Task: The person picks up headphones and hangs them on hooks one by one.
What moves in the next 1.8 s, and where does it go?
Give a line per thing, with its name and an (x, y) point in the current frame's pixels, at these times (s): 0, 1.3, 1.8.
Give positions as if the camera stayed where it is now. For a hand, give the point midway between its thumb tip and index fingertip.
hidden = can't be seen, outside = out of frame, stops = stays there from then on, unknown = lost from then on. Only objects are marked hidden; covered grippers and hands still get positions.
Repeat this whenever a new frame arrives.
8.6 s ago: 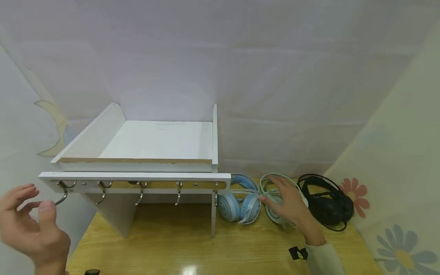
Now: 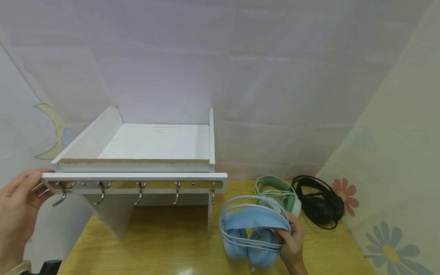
light blue headphones: (252, 233) (248, 247) (233, 250)
right hand: (283, 228) (282, 241) (270, 240)

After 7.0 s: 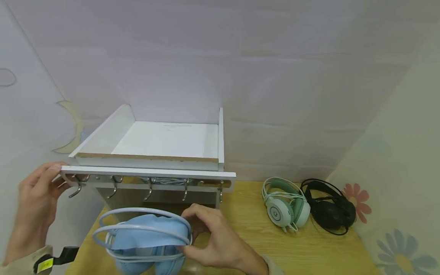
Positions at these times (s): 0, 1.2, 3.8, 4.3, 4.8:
light blue headphones: (146, 241) (129, 241) (102, 238) (97, 237) (91, 235)
right hand: (183, 235) (163, 234) (132, 231) (126, 231) (120, 230)

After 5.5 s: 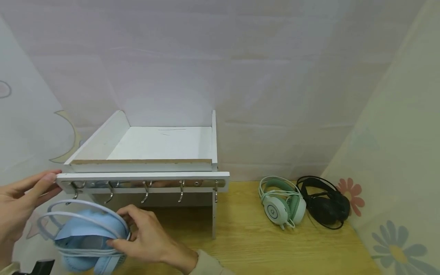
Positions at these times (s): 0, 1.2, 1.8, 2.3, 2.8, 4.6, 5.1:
light blue headphones: (87, 238) (93, 234) (92, 233) (93, 231) (92, 229) stops
right hand: (114, 232) (118, 227) (117, 227) (117, 225) (115, 224) (115, 217) (123, 217)

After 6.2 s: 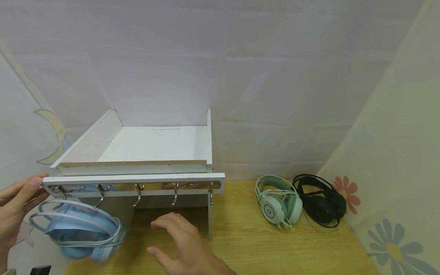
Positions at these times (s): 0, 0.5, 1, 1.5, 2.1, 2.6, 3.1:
right hand: (153, 238) (175, 234) (193, 232) (220, 221) (245, 204) (255, 199) (270, 190)

